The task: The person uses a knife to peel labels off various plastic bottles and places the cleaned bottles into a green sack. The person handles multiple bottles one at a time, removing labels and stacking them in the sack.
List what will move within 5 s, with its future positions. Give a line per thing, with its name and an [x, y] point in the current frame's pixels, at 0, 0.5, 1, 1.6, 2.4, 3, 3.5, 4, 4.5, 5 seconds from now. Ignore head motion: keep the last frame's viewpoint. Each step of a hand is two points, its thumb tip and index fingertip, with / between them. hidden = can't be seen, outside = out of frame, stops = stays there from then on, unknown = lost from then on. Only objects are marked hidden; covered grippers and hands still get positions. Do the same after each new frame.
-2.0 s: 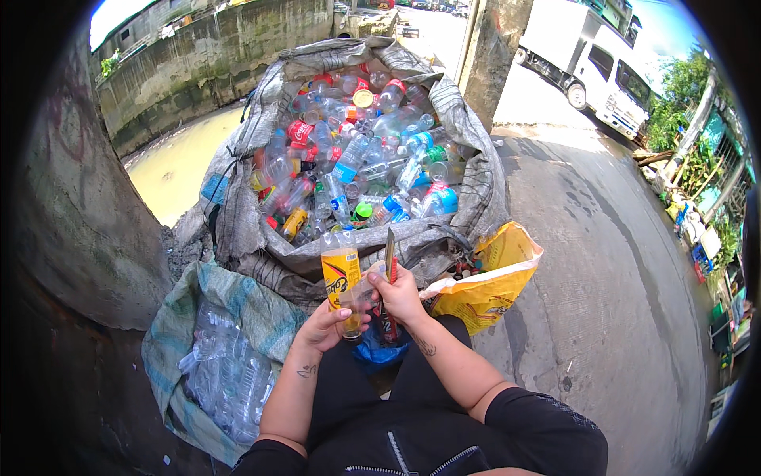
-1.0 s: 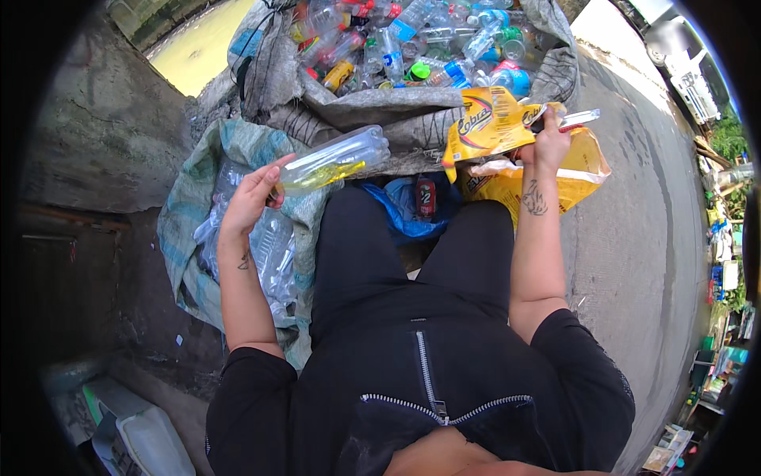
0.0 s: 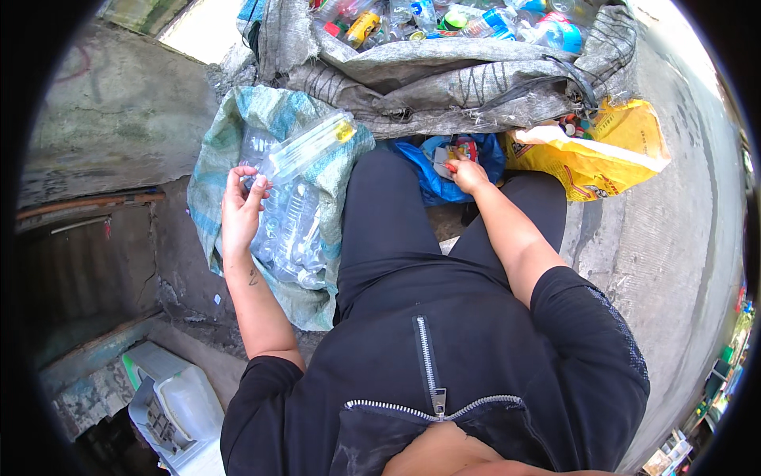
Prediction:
red utility knife: [451, 165] [447, 142] [472, 137] [498, 146] [460, 165] [452, 172] [444, 162] [434, 161] [482, 48] [492, 103]
clear plastic bottle with yellow residue: [307, 149] [373, 127] [400, 94] [418, 104] [380, 144] [225, 218] [231, 217] [236, 215] stops
yellow Cobra bottle label: [449, 156] hidden hidden hidden hidden hidden hidden hidden hidden [449, 180]
clear plastic bottle with black cap: [363, 27] [363, 27] [363, 27] [363, 27] [363, 27] [363, 27] [366, 18] [363, 32] [412, 19] [409, 55]
yellow Cobra bottle label: [363, 27] [363, 27] [363, 27] [363, 27] [363, 27] [363, 27] [366, 18] [363, 32] [414, 24] [413, 64]
left hand: [261, 178]/[257, 172] [336, 112]/[314, 108] [356, 64]/[353, 50] [403, 78]/[412, 48] [356, 154]/[359, 107] [224, 215]/[203, 205] [371, 31]/[360, 20] [378, 27]/[355, 30] [384, 14]/[420, 13] [396, 57]/[412, 42]
right hand: [447, 171]/[443, 164] [453, 119]/[412, 124] [467, 122]/[444, 107] [496, 134]/[476, 118] [453, 153]/[429, 144] [433, 172]/[430, 168] [441, 160]/[443, 167] [434, 162]/[433, 168] [461, 53]/[466, 35] [485, 105]/[476, 88]

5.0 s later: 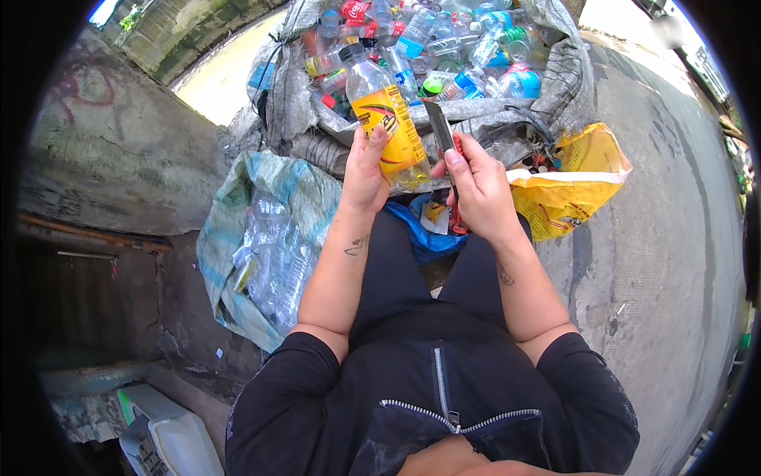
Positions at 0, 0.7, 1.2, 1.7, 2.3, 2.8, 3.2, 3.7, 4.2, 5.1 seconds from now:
red utility knife: [449, 152] [428, 145] [419, 204] [413, 189] [419, 192] [419, 192] [422, 196] [426, 191] [436, 179] [453, 159]
clear plastic bottle with black cap: [386, 121] [380, 127] [348, 125] [353, 126] [365, 131] [368, 133] [368, 137] [393, 161] [383, 158] [399, 161]
yellow Cobra bottle label: [390, 129] [383, 142] [350, 128] [356, 130] [366, 133] [369, 139] [369, 142] [394, 167] [388, 169] [404, 176]
left hand: [376, 124]/[390, 110] [370, 141]/[361, 116] [312, 132]/[347, 116] [320, 136]/[354, 119] [341, 138]/[365, 122] [342, 143]/[374, 129] [351, 145]/[374, 132] [378, 163]/[399, 149] [381, 168]/[380, 144] [389, 180]/[396, 148]
right hand: [443, 154]/[438, 143] [428, 162]/[433, 156] [424, 217]/[414, 177] [417, 198]/[410, 158] [417, 196]/[403, 165] [418, 202]/[419, 151] [422, 207]/[423, 152] [426, 195]/[422, 148] [425, 195]/[423, 149] [427, 159]/[423, 158]

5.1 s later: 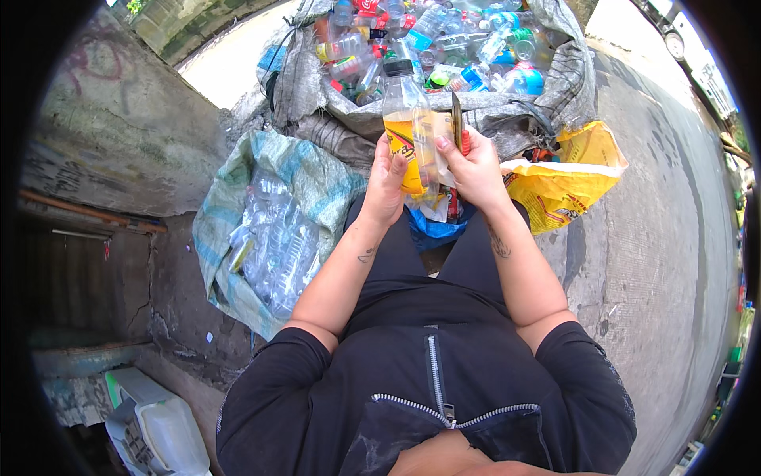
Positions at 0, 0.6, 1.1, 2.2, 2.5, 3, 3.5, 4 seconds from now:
red utility knife: [460, 138] [466, 134] [483, 123] [448, 197] [380, 164] [382, 179] [359, 174] [365, 176]
clear plastic bottle with black cap: [409, 138] [402, 144] [351, 186] [325, 195] [354, 195] [360, 210] [346, 225] [342, 210]
yellow Cobra bottle label: [414, 151] [427, 144] [436, 149] [430, 208] stops
left hand: [399, 153]/[405, 127] [412, 165]/[414, 123] [329, 185]/[353, 149] [343, 205]/[318, 182] [356, 208]/[343, 180] [364, 233]/[355, 199] [356, 241]/[367, 204] [345, 232]/[343, 194]
right hand: [436, 136]/[432, 136] [441, 131]/[436, 123] [460, 123]/[451, 117] [449, 200]/[449, 197] [363, 169]/[397, 180] [359, 184]/[395, 190] [346, 183]/[368, 175] [349, 187]/[375, 181]

